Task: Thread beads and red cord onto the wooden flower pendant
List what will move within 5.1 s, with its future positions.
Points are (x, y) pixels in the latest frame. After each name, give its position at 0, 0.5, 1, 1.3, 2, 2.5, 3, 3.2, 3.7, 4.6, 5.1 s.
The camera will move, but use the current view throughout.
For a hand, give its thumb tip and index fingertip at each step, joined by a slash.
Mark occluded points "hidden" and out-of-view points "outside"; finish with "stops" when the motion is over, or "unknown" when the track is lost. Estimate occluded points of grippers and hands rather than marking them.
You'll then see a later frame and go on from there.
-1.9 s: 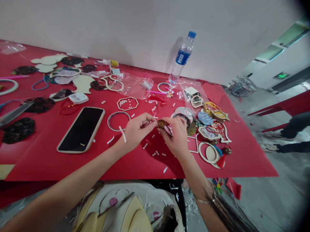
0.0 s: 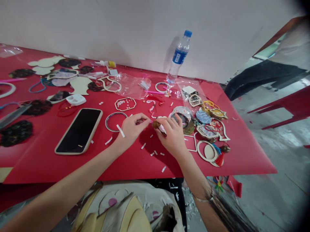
wooden flower pendant with bead and tassel: (161, 129) (160, 136) (159, 138) (156, 142) (157, 141) (155, 140) stops
left hand: (151, 121)/(150, 124) (153, 122)/(148, 127) (154, 126)/(148, 133) (151, 127)/(146, 133) (153, 124)/(148, 131) (151, 122)/(148, 127) (150, 120)/(147, 127) (150, 121)/(146, 127) (151, 122)/(146, 129) (150, 121)/(145, 127) (147, 120)/(145, 125)
right hand: (158, 128)/(155, 123) (150, 138)/(153, 132) (165, 124)/(161, 124) (159, 128)/(157, 127) (160, 126)/(156, 125) (155, 129)/(150, 130) (160, 126)/(153, 126) (158, 127)/(152, 125) (154, 129)/(151, 127) (156, 129)/(152, 130) (156, 130)/(152, 132)

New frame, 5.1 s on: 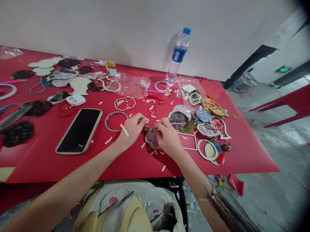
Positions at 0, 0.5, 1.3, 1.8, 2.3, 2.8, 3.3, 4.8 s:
left hand: (147, 119)/(145, 124) (145, 118)/(143, 123) (150, 117)/(150, 121) (152, 119)/(150, 124) (154, 123)/(152, 127) stops
right hand: (156, 129)/(152, 131) (154, 131)/(150, 134) (153, 134)/(148, 135) (153, 132)/(149, 134) (156, 128)/(155, 130) (158, 126)/(156, 127) (160, 123)/(158, 118) (158, 124)/(157, 124)

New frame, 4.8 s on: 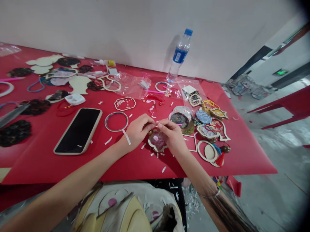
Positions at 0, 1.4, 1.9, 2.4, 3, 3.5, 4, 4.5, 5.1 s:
right hand: (158, 125)/(158, 125) (161, 124)/(163, 120) (164, 122)/(162, 119) (162, 123)/(162, 120) (161, 124)/(161, 122) stops

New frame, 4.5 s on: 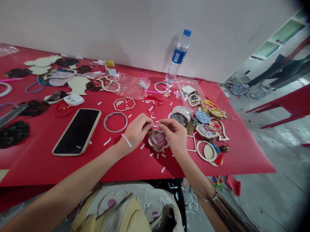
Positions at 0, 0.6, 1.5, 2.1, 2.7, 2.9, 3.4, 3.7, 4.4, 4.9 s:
right hand: (160, 125)/(160, 123) (159, 126)/(159, 124) (158, 127)/(157, 125) (156, 128)/(155, 127) (157, 127)/(155, 126) (157, 127)/(155, 125) (157, 126)/(156, 126) (155, 126)/(153, 126) (150, 129)/(151, 128) (155, 123)/(155, 124)

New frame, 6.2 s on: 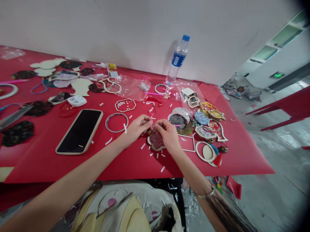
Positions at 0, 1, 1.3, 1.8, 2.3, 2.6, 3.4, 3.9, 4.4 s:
wooden flower pendant with bead and tassel: (156, 140) (155, 140) (155, 141) (156, 141) (156, 141) (156, 141) (158, 143) (157, 143) (148, 144)
left hand: (155, 123)/(152, 123) (156, 128)/(154, 127) (155, 128)/(153, 127) (153, 125)/(152, 125) (153, 124)/(152, 126) (152, 124)/(151, 124) (152, 122)/(151, 121) (150, 121)/(150, 121) (148, 119)/(149, 119)
right hand: (155, 125)/(155, 126) (155, 126)/(153, 124) (152, 127)/(148, 127) (154, 124)/(152, 122) (154, 124)/(152, 125) (152, 126)/(150, 128) (152, 125)/(152, 127) (152, 126)/(152, 128) (154, 124)/(153, 124)

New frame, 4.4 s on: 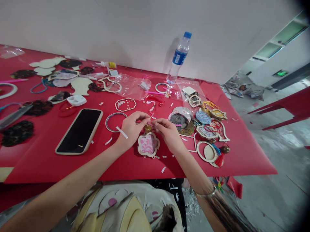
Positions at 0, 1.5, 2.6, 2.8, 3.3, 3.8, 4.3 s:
right hand: (154, 124)/(153, 124) (155, 125)/(152, 125) (150, 127)/(152, 127) (147, 128)/(152, 127) (151, 128)/(151, 127) (154, 126)/(153, 128) (156, 124)/(156, 126)

